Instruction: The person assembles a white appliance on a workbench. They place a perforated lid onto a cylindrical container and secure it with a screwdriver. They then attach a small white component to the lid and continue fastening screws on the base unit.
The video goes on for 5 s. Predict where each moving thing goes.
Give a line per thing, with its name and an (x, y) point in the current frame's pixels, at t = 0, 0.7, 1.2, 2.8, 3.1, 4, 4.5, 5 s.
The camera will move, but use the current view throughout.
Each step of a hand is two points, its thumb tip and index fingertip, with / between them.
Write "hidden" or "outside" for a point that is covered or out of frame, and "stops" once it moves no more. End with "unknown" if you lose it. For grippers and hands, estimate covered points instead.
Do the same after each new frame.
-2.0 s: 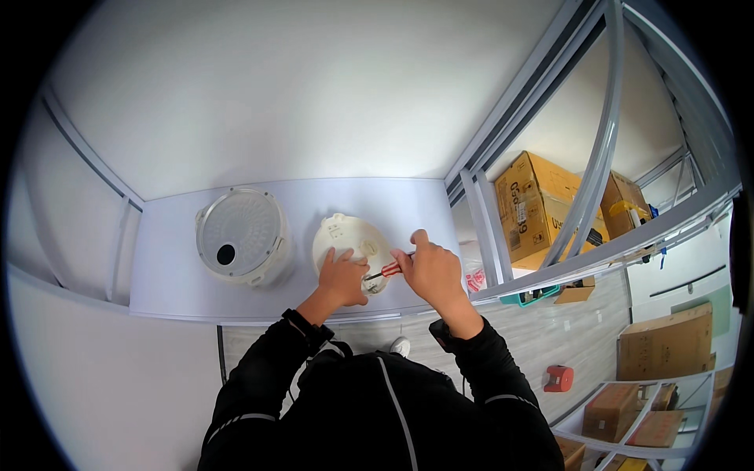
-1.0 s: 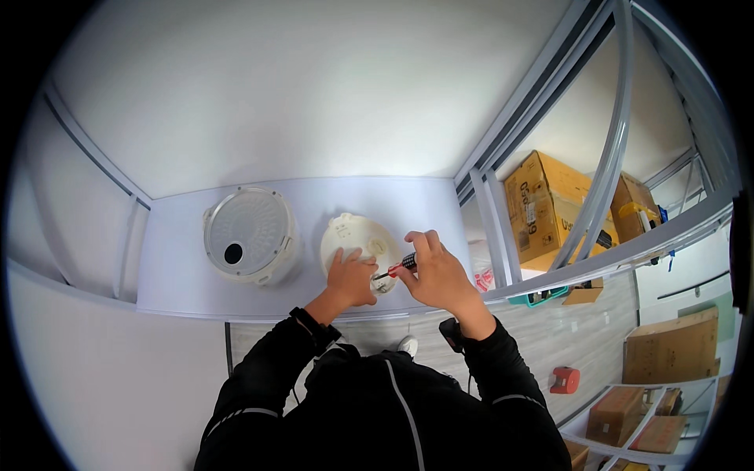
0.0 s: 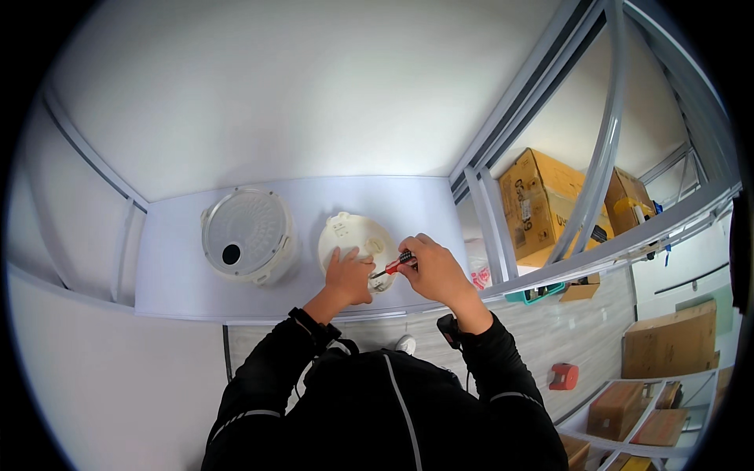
flag-patterned screwdriver: (394, 266) (428, 245) (432, 246) (491, 274) (487, 276) (413, 260) (396, 274) (404, 277)
small metal screw: hidden hidden hidden hidden hidden (361, 256) (346, 266) (354, 277)
left hand: (365, 300)/(370, 271) (362, 281)/(361, 258) (355, 276)/(353, 253) (413, 270)/(412, 273) (418, 269)/(418, 269) (358, 261)/(358, 252) (344, 267)/(347, 260) (351, 281)/(354, 272)
right hand: (402, 267)/(405, 251) (438, 255)/(446, 238) (440, 257)/(448, 240) (499, 284)/(505, 268) (497, 284)/(503, 268) (430, 266)/(440, 253) (414, 278)/(425, 266) (420, 276)/(434, 261)

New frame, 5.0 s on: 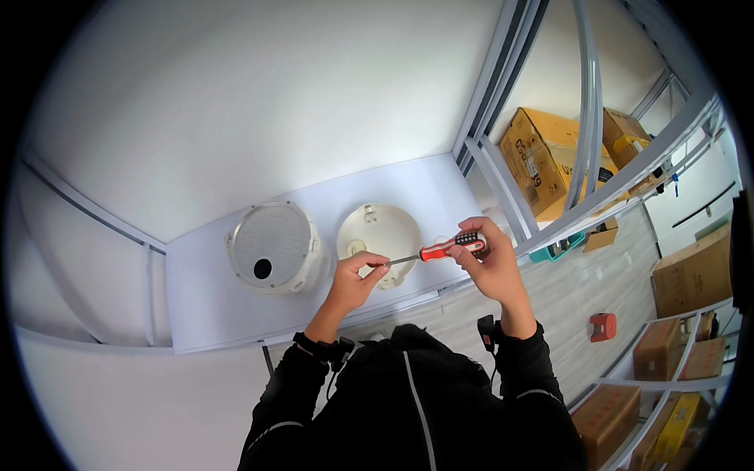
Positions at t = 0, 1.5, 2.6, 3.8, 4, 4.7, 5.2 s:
small metal screw: (388, 264) (403, 261) hidden hidden hidden hidden hidden
left hand: (384, 269)/(385, 260) (412, 288)/(391, 253) stops
right hand: (450, 248)/(460, 231) (433, 252)/(434, 236) (433, 251)/(432, 237) (426, 249)/(434, 226) (426, 253)/(432, 228) (430, 251)/(432, 229) (424, 244)/(433, 223)

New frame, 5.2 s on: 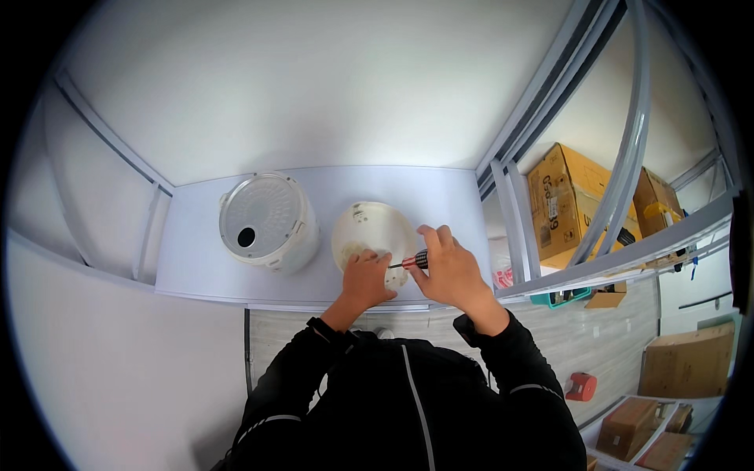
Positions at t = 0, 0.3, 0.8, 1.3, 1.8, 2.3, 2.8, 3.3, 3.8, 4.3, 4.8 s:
flag-patterned screwdriver: (410, 263) (411, 262) (411, 260) (420, 255) (490, 250) (508, 282) (504, 260) (451, 251) (435, 252) (414, 256) (405, 273)
small metal screw: hidden hidden hidden hidden hidden hidden (431, 223) (384, 228) (378, 230) (370, 240) (374, 263)
left hand: (392, 294)/(389, 257) (391, 295)/(389, 258) (393, 294)/(389, 258) (393, 294)/(390, 255) (417, 262)/(417, 238) (432, 263)/(430, 262) (427, 226)/(430, 221) (377, 228)/(381, 223) (365, 228)/(369, 225) (365, 236)/(371, 234) (374, 289)/(371, 261)
right hand: (412, 256)/(426, 237) (421, 265)/(431, 241) (418, 262)/(431, 248) (424, 260)/(431, 250) (497, 265)/(511, 251) (512, 300)/(527, 286) (510, 277)/(526, 263) (463, 268)/(477, 251) (450, 276)/(457, 256) (426, 277)/(429, 251) (413, 284)/(421, 264)

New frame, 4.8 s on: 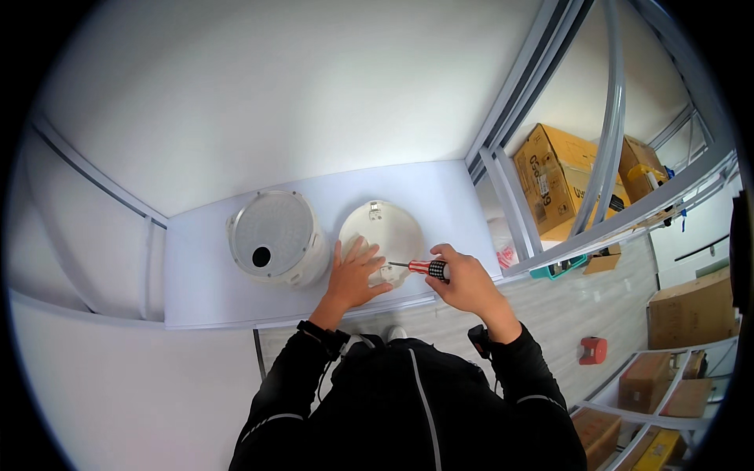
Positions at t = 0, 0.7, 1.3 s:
left hand: (389, 288)/(381, 262) (401, 283)/(396, 256) (402, 282)/(398, 256)
right hand: (430, 277)/(435, 257) (431, 264)/(436, 248) (429, 261)/(433, 245)

